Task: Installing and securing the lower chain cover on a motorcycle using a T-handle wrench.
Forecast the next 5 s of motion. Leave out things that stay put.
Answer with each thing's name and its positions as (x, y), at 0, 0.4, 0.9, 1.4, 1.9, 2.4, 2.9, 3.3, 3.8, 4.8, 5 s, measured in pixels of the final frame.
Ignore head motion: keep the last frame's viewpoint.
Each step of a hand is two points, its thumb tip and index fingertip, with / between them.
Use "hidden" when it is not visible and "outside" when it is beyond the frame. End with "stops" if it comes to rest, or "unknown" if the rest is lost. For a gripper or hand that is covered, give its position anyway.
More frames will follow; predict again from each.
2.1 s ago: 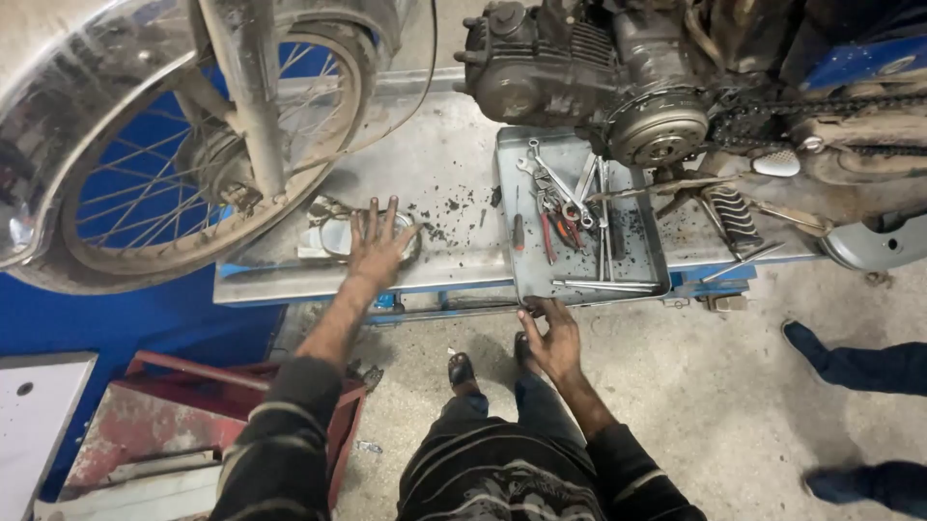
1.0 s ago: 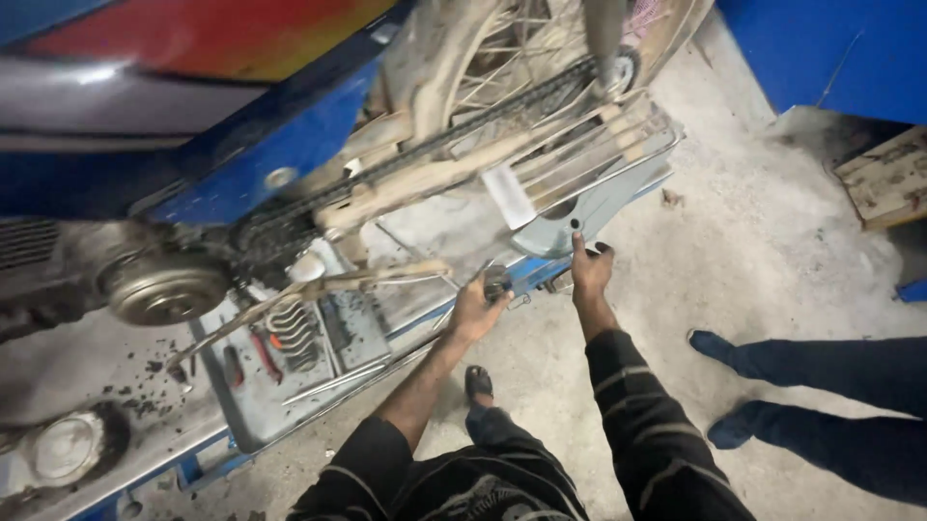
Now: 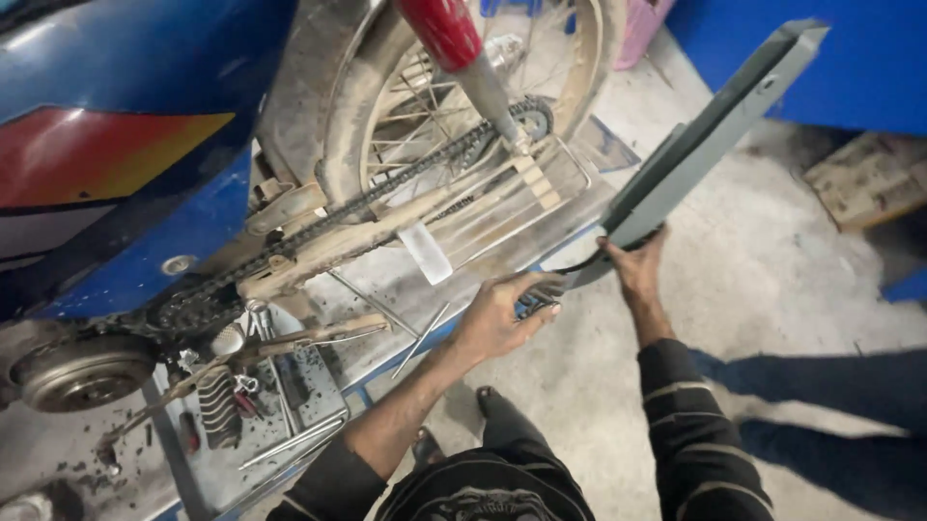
long grey chain cover with a rounded end: (692, 152) (598, 55) (534, 80) (509, 92) (516, 88) (436, 137) (417, 162) (412, 166) (406, 171) (402, 179) (402, 179)
left hand: (561, 310)/(567, 280) (477, 167)/(457, 147) (386, 173)/(376, 164) (366, 165)/(359, 159) (349, 184)/(338, 181) (248, 279)/(234, 269) (239, 286)/(220, 277) (240, 290)/(222, 282) (244, 288)/(224, 288) (300, 339)/(280, 342) (351, 358)/(338, 364)
right hand: (595, 234)/(653, 211) (662, 108)/(679, 45) (599, 82)/(580, 17) (605, 80)/outside (642, 66)/(655, 23) (584, 94)/(579, 50) (563, 122)/(564, 78) (566, 132)/(561, 85) (557, 137)/(544, 90) (565, 196)/(566, 192) (440, 291)/(447, 286)

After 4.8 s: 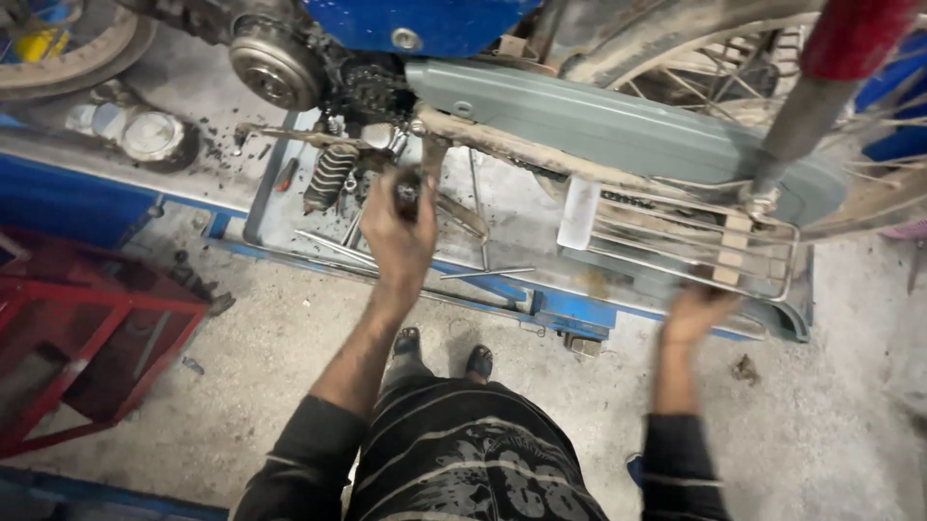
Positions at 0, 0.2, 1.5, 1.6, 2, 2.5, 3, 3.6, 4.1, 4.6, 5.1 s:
left hand: (426, 179)/(411, 166) (440, 231)/(428, 225) (746, 198)/(730, 147) (743, 211)/(746, 150) (747, 198)/(744, 150) (746, 198)/(752, 145) (746, 195)/(750, 147) stops
right hand: (730, 283)/(733, 281) (540, 251)/(548, 253) (792, 215)/(813, 213) (790, 211)/(805, 208) (791, 210)/(802, 208) (793, 205)/(804, 205) (795, 205)/(799, 213) (785, 207)/(776, 210) (800, 198)/(777, 205) (803, 199)/(777, 209) (794, 203)/(778, 215)

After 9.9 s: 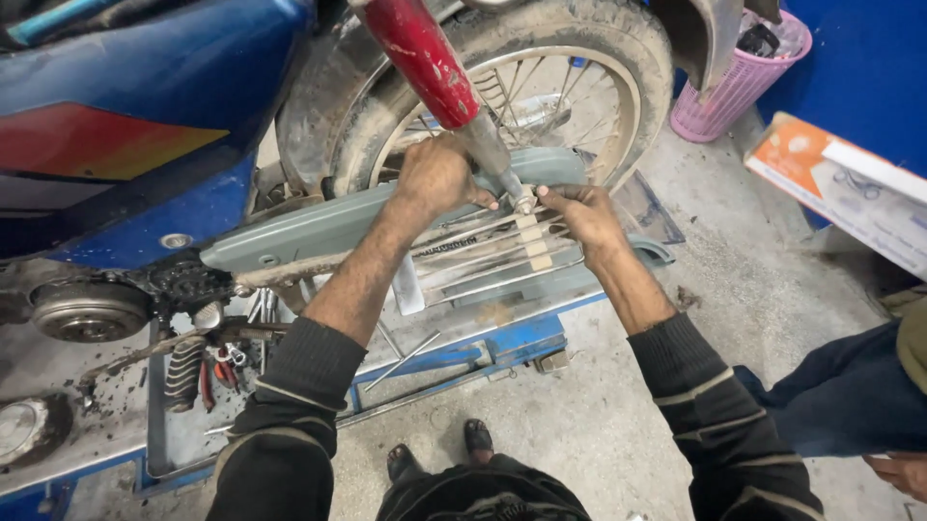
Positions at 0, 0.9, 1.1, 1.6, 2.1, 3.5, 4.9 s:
long grey chain cover with a rounded end: (380, 207) (377, 210) (375, 207) (377, 207) (375, 210) (400, 204) (400, 204)
steel T-handle socket wrench: (385, 330) (385, 330) (385, 330) (385, 330) (385, 330) (385, 330) (333, 368)
left hand: (498, 208)/(475, 172) (505, 211)/(479, 162) (503, 211)/(478, 161) (497, 211)/(472, 168) (497, 214)/(473, 172) (436, 314)/(415, 276) (343, 323)/(341, 323)
right hand: (539, 190)/(539, 197) (541, 189)/(540, 196) (534, 194)/(535, 201) (538, 195)/(542, 200) (540, 190)/(539, 197) (578, 253)/(574, 234) (377, 398)/(383, 390)

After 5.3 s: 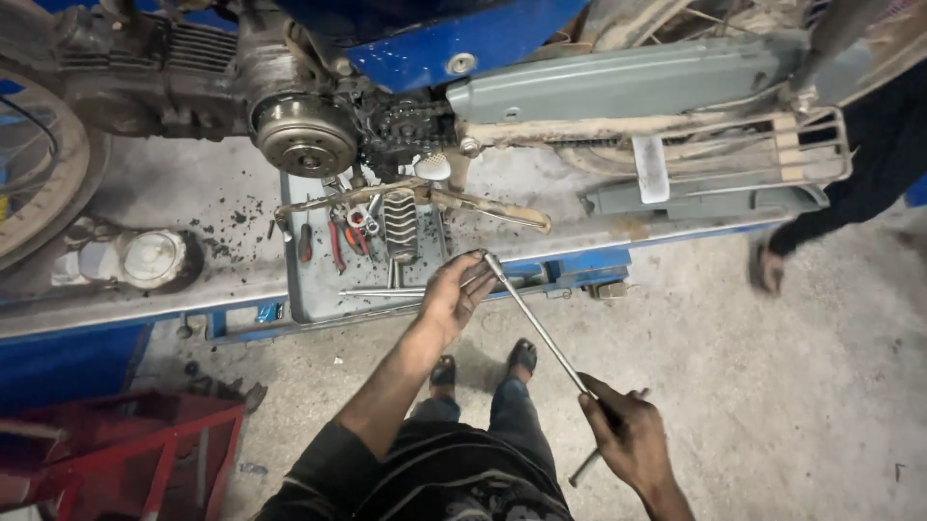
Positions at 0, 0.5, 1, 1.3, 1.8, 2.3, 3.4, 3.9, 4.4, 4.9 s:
long grey chain cover with a rounded end: (630, 82) (630, 82) (630, 82) (630, 82) (660, 79) stops
steel T-handle socket wrench: (547, 340) (580, 320) (564, 306) (553, 278) (550, 265) (536, 259) (532, 264) (538, 264) (536, 265) (537, 257)
left hand: (477, 259)/(481, 253) (523, 200)/(523, 200) (514, 174)/(523, 171) (512, 147)/(514, 144) (478, 129)/(509, 82) (482, 125)/(506, 76) (556, 282)/(563, 307) (565, 290)/(568, 308) (559, 274)/(568, 290) (554, 262)/(558, 286)
right hand: (584, 399)/(580, 377) (610, 403)/(616, 367) (573, 386)/(579, 345) (561, 344)/(563, 317) (555, 332)/(558, 308) (542, 318)/(545, 295) (572, 386)/(566, 384) (573, 392)/(590, 373) (564, 401)/(614, 393) (598, 378)/(527, 383)

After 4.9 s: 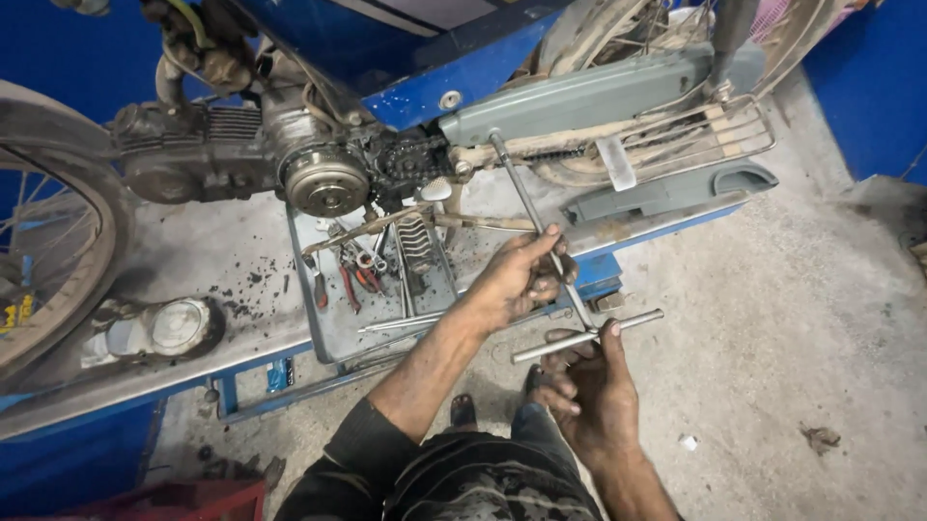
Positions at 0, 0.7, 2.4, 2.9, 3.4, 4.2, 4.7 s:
steel T-handle socket wrench: (542, 232) (540, 232) (821, 171) (814, 172) stops
left hand: (556, 238)/(564, 256) (551, 231)/(557, 255) (835, 178)/(836, 195) (823, 162)/(826, 182) (824, 152)/(827, 172) (807, 148)/(810, 172) (762, 90)/(734, 68)
right hand: (613, 329)/(554, 349) (558, 338)/(575, 338) (872, 261)/(921, 248) (894, 261)/(870, 269) (880, 247)/(858, 277) (884, 255)/(895, 244) (839, 214)/(807, 221)

